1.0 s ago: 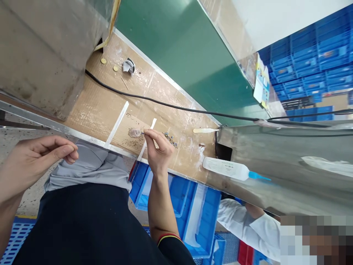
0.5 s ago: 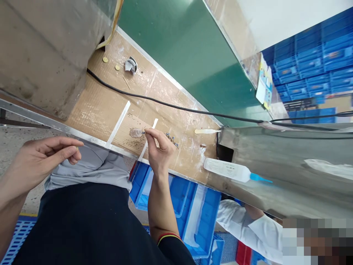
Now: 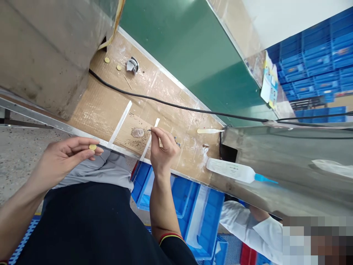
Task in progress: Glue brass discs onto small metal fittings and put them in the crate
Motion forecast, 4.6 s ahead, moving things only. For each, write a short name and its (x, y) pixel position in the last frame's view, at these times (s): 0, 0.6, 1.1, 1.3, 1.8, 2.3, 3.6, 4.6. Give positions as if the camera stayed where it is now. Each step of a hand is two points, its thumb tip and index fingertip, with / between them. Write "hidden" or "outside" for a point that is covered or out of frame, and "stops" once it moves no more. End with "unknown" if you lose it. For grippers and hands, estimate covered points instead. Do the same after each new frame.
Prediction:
brass disc: (93, 147) (122, 150) (123, 152) (126, 153) (128, 156) (129, 158) hidden hidden
small metal fitting: (149, 130) (129, 151) (128, 152) (128, 154) (126, 156) (129, 159) hidden hidden
left hand: (98, 149)/(97, 142) (124, 153)/(128, 144) (124, 155)/(131, 146) (124, 156)/(134, 147) (122, 156)/(133, 149) (125, 157)/(133, 154) (144, 169)/(138, 149) (96, 143)/(86, 125)
right hand: (155, 132)/(150, 129) (133, 153)/(133, 151) (132, 155)/(131, 152) (132, 156)/(132, 154) (129, 161)/(132, 159) (133, 156)/(136, 155) (163, 163)/(162, 165) (168, 142)/(161, 139)

